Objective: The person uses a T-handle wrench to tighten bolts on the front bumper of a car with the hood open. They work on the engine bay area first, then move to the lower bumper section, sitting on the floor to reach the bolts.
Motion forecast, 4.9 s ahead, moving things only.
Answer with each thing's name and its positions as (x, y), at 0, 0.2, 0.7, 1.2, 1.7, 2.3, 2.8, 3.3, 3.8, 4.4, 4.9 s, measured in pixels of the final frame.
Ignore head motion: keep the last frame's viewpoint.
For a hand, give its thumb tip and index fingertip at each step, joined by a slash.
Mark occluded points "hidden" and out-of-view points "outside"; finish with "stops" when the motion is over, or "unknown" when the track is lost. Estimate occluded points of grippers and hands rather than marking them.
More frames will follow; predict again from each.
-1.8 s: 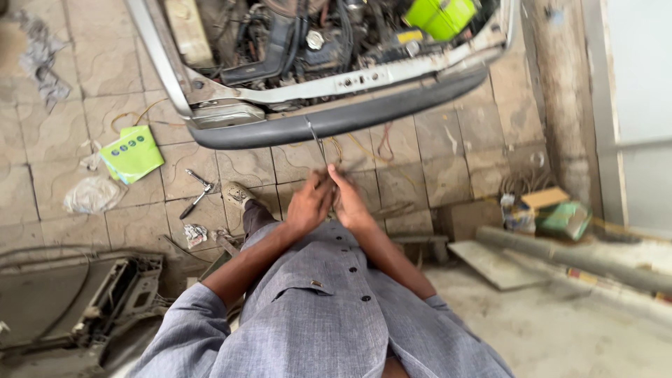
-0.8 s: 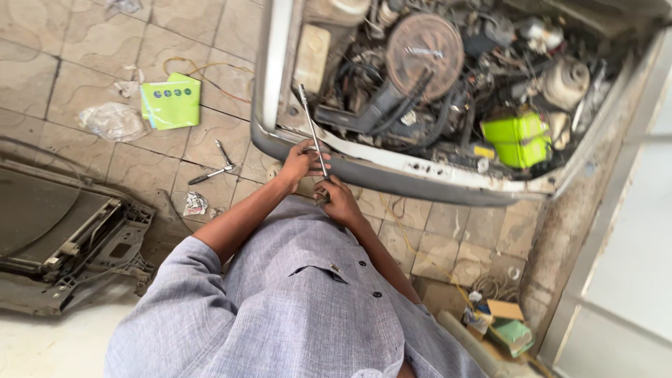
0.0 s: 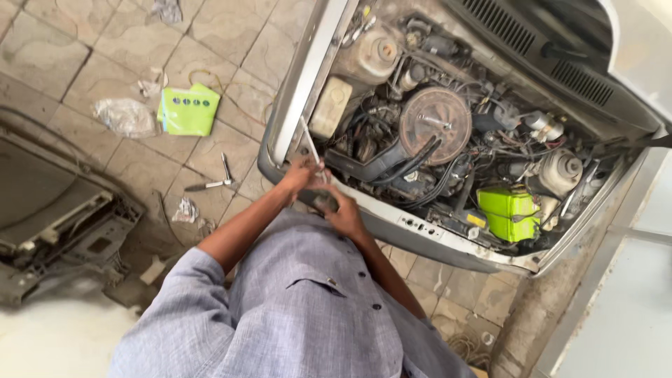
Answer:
T-handle socket wrench: (316, 158) (320, 163) (327, 180) (323, 177) (327, 186) (328, 187) (329, 175) (345, 170) (339, 166) (362, 162) (360, 169)
left hand: (320, 163)/(317, 157) (322, 166)/(311, 148) (320, 170)/(325, 163) (324, 173)/(329, 169) (328, 182)/(335, 180) (328, 187)/(337, 183) (317, 179)/(322, 157) (342, 169)/(352, 152) (340, 169)/(327, 155) (354, 175)/(357, 152) (364, 173)/(374, 162)
right hand: (315, 204)/(320, 185) (324, 194)/(330, 176) (330, 197)/(330, 178) (327, 205)/(328, 184) (325, 211)/(328, 202) (328, 201)/(327, 201) (333, 172)/(331, 181) (339, 167)/(344, 165) (344, 174)/(347, 171) (364, 158)/(374, 151) (373, 169)/(377, 155)

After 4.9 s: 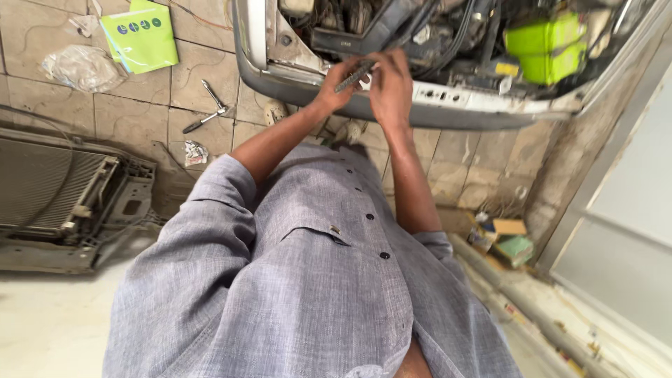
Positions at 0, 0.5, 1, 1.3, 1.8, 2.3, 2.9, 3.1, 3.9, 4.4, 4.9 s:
T-handle socket wrench: (357, 73) (358, 86) (362, 64) (362, 70) (364, 68) (355, 74) (359, 65) (356, 57) (358, 60) (360, 68) (363, 68)
left hand: (361, 76)/(370, 60) (361, 80)/(364, 73) (360, 74)/(358, 75) (350, 80)/(351, 81) (355, 76)/(354, 64) (356, 76)/(354, 71) (352, 73)/(350, 63) (354, 78)/(349, 68) (348, 76)/(350, 73) (359, 83)/(355, 82) (352, 88)/(353, 83)
right hand: (374, 69)/(375, 48) (373, 81)/(370, 65) (368, 73)/(365, 39) (368, 69)/(383, 45) (365, 72)/(382, 43) (368, 64)/(390, 47) (361, 60)/(385, 51) (371, 78)/(369, 44) (370, 71)/(369, 33) (367, 79)/(368, 66) (366, 83)/(376, 58)

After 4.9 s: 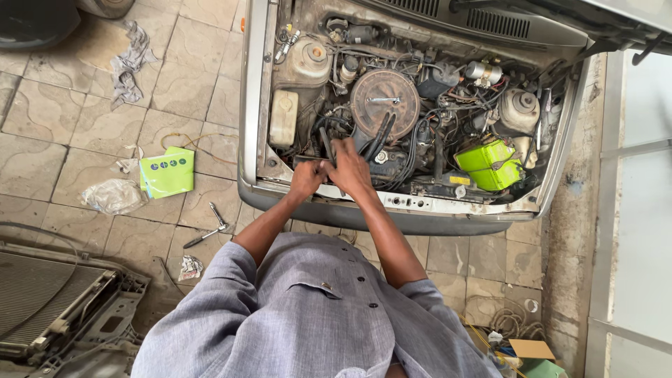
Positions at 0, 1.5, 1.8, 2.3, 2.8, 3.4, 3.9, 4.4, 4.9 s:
T-handle socket wrench: (330, 155) (315, 165) (317, 168) (324, 166) (331, 173) (333, 169) (333, 172) (331, 170) (327, 169)
right hand: (329, 165)/(335, 146) (319, 159)/(328, 167) (327, 174)/(311, 155) (333, 163)/(333, 146) (338, 169)/(320, 156) (339, 169)/(333, 151) (336, 174)/(328, 159) (338, 169)/(327, 149) (339, 165)/(337, 150)

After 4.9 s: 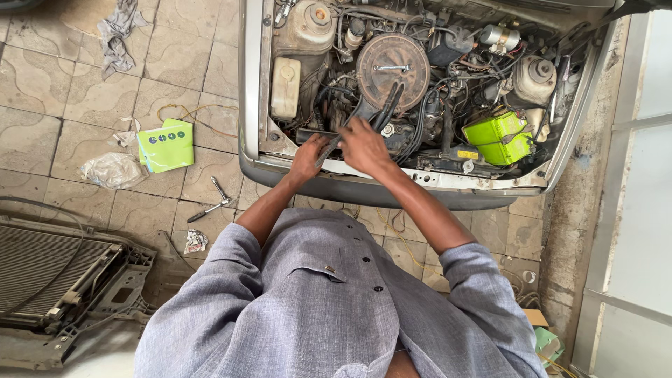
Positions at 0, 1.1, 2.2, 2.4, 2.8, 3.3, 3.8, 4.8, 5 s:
T-handle socket wrench: (330, 148) (338, 149) (331, 149) (329, 144) (335, 142) (343, 145) (336, 136) (334, 141) (333, 140)
right hand: (341, 144)/(339, 129) (343, 158)/(336, 134) (338, 150)/(329, 131) (323, 139)/(335, 111) (341, 146)/(337, 125) (347, 144)/(330, 128) (346, 149)/(338, 124) (345, 138)/(330, 129) (342, 142)/(327, 125)

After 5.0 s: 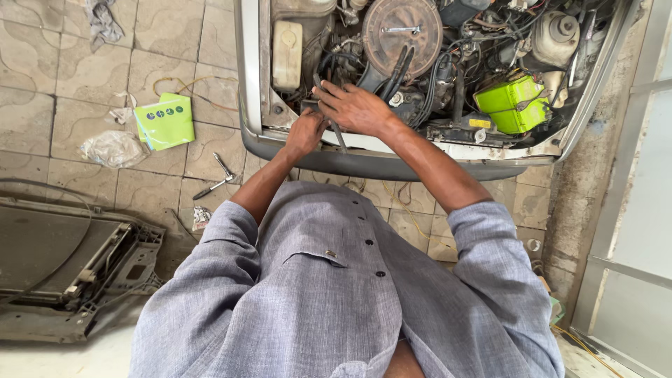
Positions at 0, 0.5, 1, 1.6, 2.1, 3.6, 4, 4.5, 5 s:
T-handle socket wrench: (331, 118) (345, 153) (397, 205) (465, 207) (531, 194) outside (653, 159) (616, 165) (618, 170)
left hand: (327, 123)/(323, 121) (340, 148)/(339, 149) (385, 213)/(388, 205) (464, 211)/(457, 199) (523, 201)/(522, 181) (667, 162)/outside (635, 166)/(648, 154) (601, 166)/(592, 154) (603, 161)/(600, 152)
right hand: (340, 119)/(323, 102) (343, 147)/(351, 129) (393, 208)/(389, 207) (476, 235)/(479, 232) (527, 238)/(529, 226) outside outside/(663, 196) (651, 204)/(647, 196) (651, 209)/(653, 214)

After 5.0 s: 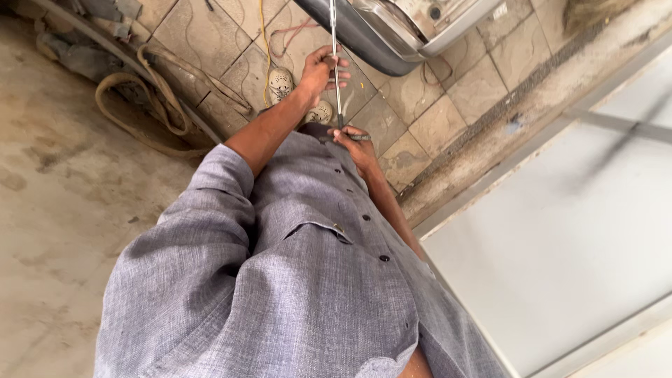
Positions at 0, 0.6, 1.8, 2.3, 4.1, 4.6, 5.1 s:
T-handle socket wrench: (336, 73) (286, 73) (233, 49) (263, 46) (256, 74) (259, 77) (262, 76)
left hand: (333, 58)/(340, 50) (279, 67)/(283, 60) (225, 4)/outside (270, 12)/(274, 3) unknown
right hand: (335, 132)/(336, 140) (323, 126)/(319, 126) (246, 105)/(250, 98) (252, 88)/(259, 80) (241, 92)/(250, 90) (254, 105)/(254, 95) (245, 112)/(239, 103)

